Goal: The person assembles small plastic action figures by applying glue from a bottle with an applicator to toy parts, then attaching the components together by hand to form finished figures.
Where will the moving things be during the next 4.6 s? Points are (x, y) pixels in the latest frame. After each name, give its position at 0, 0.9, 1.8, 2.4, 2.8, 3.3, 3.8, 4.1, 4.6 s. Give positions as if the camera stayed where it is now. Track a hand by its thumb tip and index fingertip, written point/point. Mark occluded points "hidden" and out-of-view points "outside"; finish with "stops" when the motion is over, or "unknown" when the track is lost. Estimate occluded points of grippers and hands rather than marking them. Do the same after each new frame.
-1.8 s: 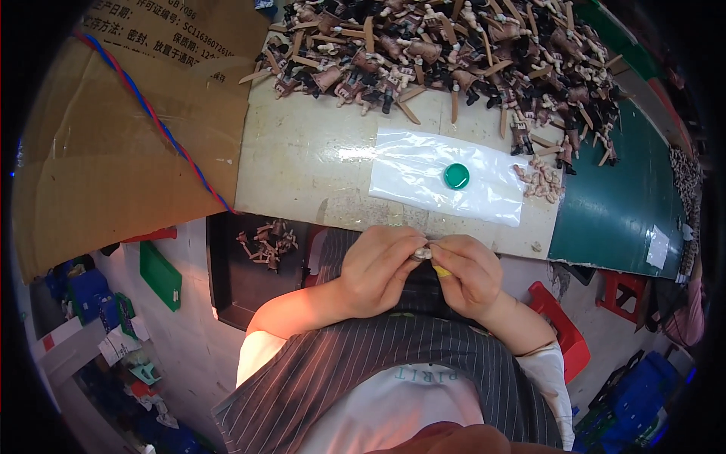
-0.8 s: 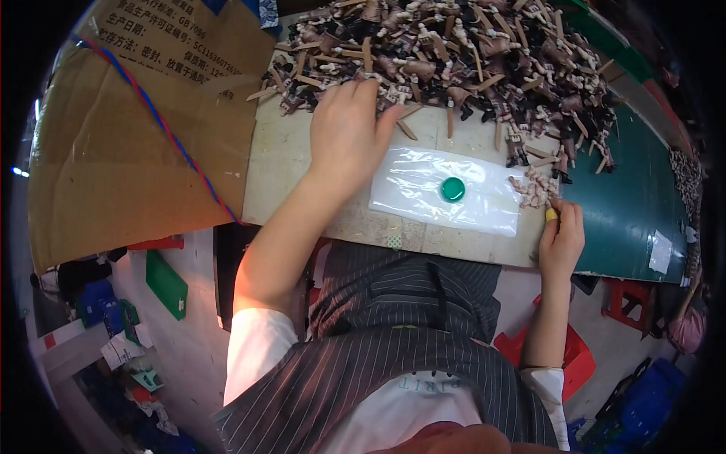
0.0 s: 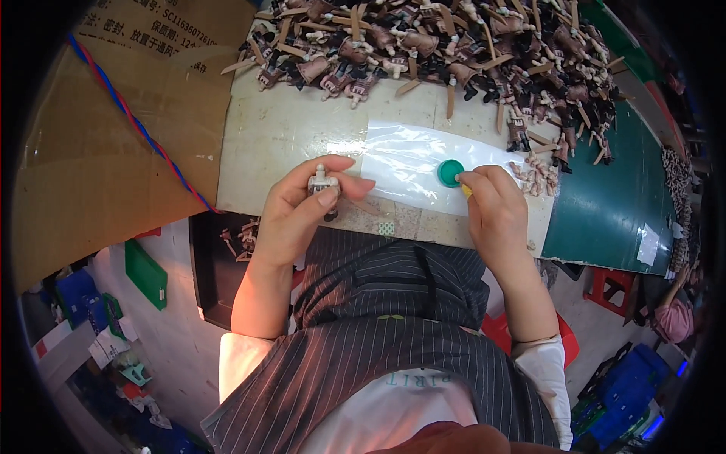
brown action figure with sword: (323, 191) (405, 224) (429, 226) (430, 256) (424, 266) (430, 273) (410, 274) (320, 260) hidden
small beige toy part: (458, 177) (468, 178) (443, 224) (439, 255) (431, 266) hidden hidden hidden hidden
left hand: (332, 193)/(348, 156) (401, 235)/(408, 206) (422, 236)/(428, 209) (424, 264)/(430, 241) (420, 268)/(423, 252) (414, 274)/(424, 269) (406, 276)/(411, 267) (317, 263)/(312, 247) (256, 214)/(244, 199)
right hand: (475, 193)/(467, 177) (483, 195)/(475, 180) (460, 233)/(453, 222) (449, 264)/(445, 255) (433, 272)/(436, 263) (438, 276)/(434, 233) (415, 272)/(402, 245) (480, 245)/(479, 224) (552, 188)/(555, 182)

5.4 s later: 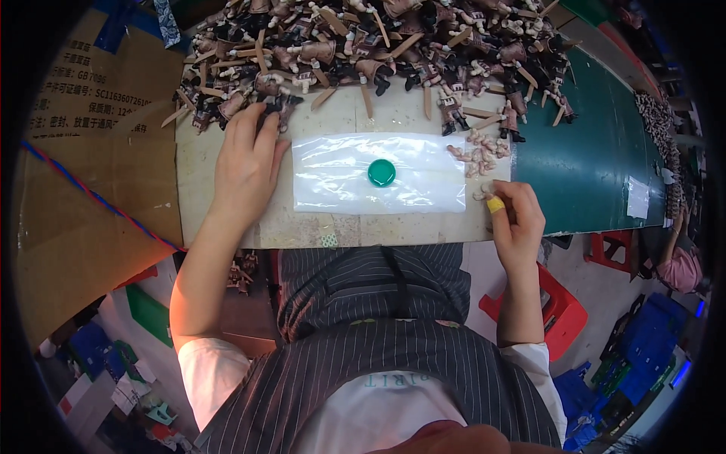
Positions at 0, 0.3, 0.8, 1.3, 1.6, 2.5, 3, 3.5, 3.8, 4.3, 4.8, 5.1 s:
brown action figure with sword: (255, 130) (256, 135) (222, 149) (307, 231) (328, 224) (378, 246) (378, 259) (225, 266) hidden hidden hidden hidden
brown action figure with sword: (284, 108) (279, 129) (275, 134) (275, 134) (275, 134) (275, 134) (275, 134) (275, 134) (275, 134) (276, 124) (280, 148) (265, 159)
small beige toy part: (487, 190) (476, 191) (456, 194) (394, 177) (392, 178) (392, 243) (389, 258) hidden hidden hidden hidden hidden
small beige toy part: hidden hidden hidden hidden hidden hidden hidden hidden hidden (489, 180) (461, 186) (433, 195)
left hand: (279, 140)/(275, 113) (258, 170)/(249, 137) (236, 158)/(222, 138) (315, 236)/(311, 214) (337, 232)/(334, 205) (374, 254)/(379, 225) (375, 267)/(376, 242) (227, 268)/(216, 257) (205, 267)/(196, 262) (272, 155)/(288, 120) (287, 171)/(281, 137) (263, 163)/(260, 141)
right hand: (497, 204)/(497, 189) (493, 212)/(486, 192) (467, 208)/(462, 192) (421, 191)/(404, 173) (418, 192)/(401, 174) (406, 252)/(397, 240) (394, 266)/(390, 254) (492, 212)/(494, 193) (502, 199)/(501, 185) (498, 198)/(497, 182) (470, 201)/(469, 186) (445, 207)/(441, 192)

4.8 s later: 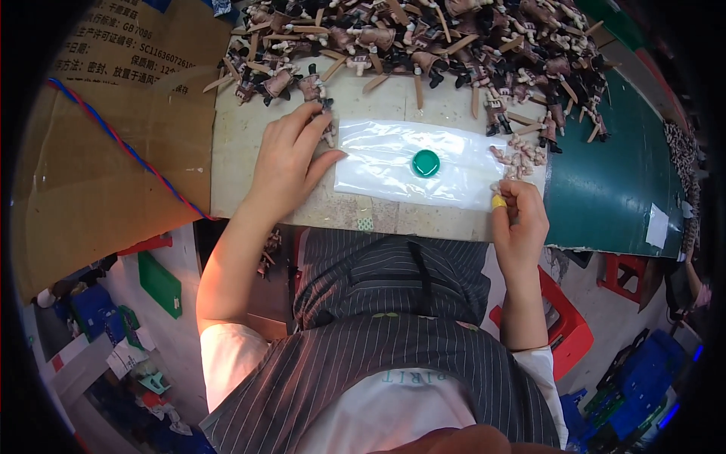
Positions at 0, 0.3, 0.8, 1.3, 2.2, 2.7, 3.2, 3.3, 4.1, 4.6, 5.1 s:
brown action figure with sword: (326, 125) (311, 132) (304, 164) (374, 205) (419, 228) (435, 242) (436, 243) (432, 244) (413, 255) (270, 247) hidden
small beige toy part: (496, 187) (470, 191) (434, 170) (440, 174) (436, 231) (446, 243) (445, 245) (440, 245) hidden hidden hidden
left hand: (328, 150)/(327, 115) (305, 137)/(306, 115) (293, 152)/(303, 136) (379, 212)/(378, 186) (415, 239)/(421, 218) (423, 253)/(434, 230) (428, 257)/(439, 232) (427, 256)/(435, 231) (407, 262)/(414, 242) (269, 250)/(264, 238) (254, 195)/(243, 177)
right hand: (503, 203)/(504, 188) (480, 205)/(479, 189) (451, 191)/(441, 167) (458, 195)/(448, 174) (443, 240)/(443, 222) (463, 255)/(456, 238) (461, 262)/(453, 236) (457, 263)/(448, 236) (435, 273)/(425, 244) (509, 201)/(513, 181) (516, 189)/(519, 175)

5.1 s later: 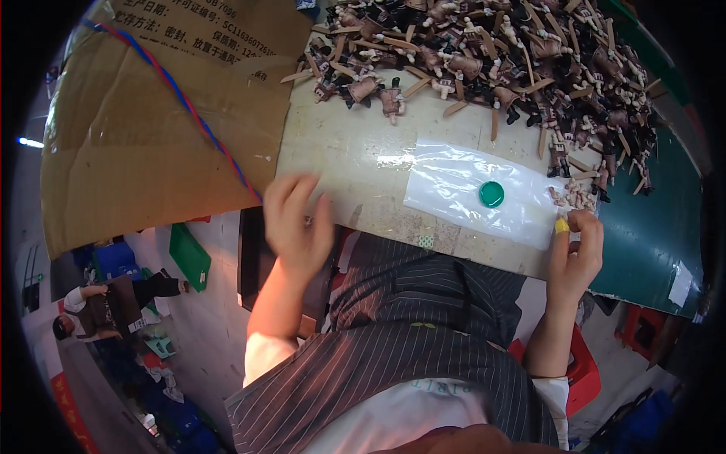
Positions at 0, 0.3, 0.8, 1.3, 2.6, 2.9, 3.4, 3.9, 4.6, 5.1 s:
brown action figure with sword: (362, 89) (366, 122) (374, 184) (437, 218) (460, 257) (457, 263) (347, 245) hidden hidden hidden
brown action figure with sword: hidden hidden (380, 129) (380, 129) (380, 129) (380, 129) (380, 129) (380, 129) (368, 126) (412, 220)
small beige toy part: (563, 215) (535, 232) (498, 198) (502, 209) (468, 259) (464, 264) hidden hidden hidden hidden
small beige toy part: hidden hidden hidden hidden hidden hidden hidden (577, 216) (537, 220) (505, 199)
left hand: (323, 191)/(316, 173) (363, 93)/(367, 66) (402, 189)/(385, 159) (432, 225)/(437, 197) (455, 266)/(462, 242) (451, 268)/(457, 246) (344, 248)/(345, 236) (292, 241)/(280, 229) (363, 137)/(368, 107) (413, 237)/(410, 206)
right hand: (565, 229)/(569, 216) (540, 242)/(541, 230) (515, 215)/(509, 200) (513, 226)/(511, 209) (475, 268)/(473, 258) (471, 271)/(468, 263) (546, 236)/(549, 225) (586, 225)/(587, 215) (544, 233)/(544, 218) (516, 210)/(513, 200)

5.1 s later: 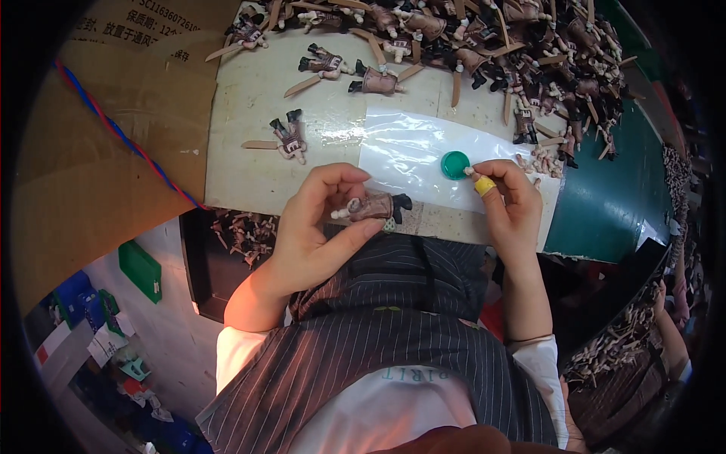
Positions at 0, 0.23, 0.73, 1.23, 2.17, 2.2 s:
brown action figure with sword: (373, 208) (383, 208) (408, 221) (415, 247) (418, 287) (419, 288)
small beige toy part: (468, 170) (463, 170) (458, 210) (427, 248) (428, 284) (429, 285)
left hand: (374, 225)/(367, 189) (381, 225)/(382, 190) (403, 233)/(403, 200) (399, 251)/(410, 228) (404, 287)/(421, 266) (405, 288)/(422, 269)
right hand: (481, 181)/(477, 171) (481, 184)/(475, 172) (470, 221)/(467, 211) (440, 261)/(435, 253) (435, 291)/(436, 282) (435, 292)/(437, 284)

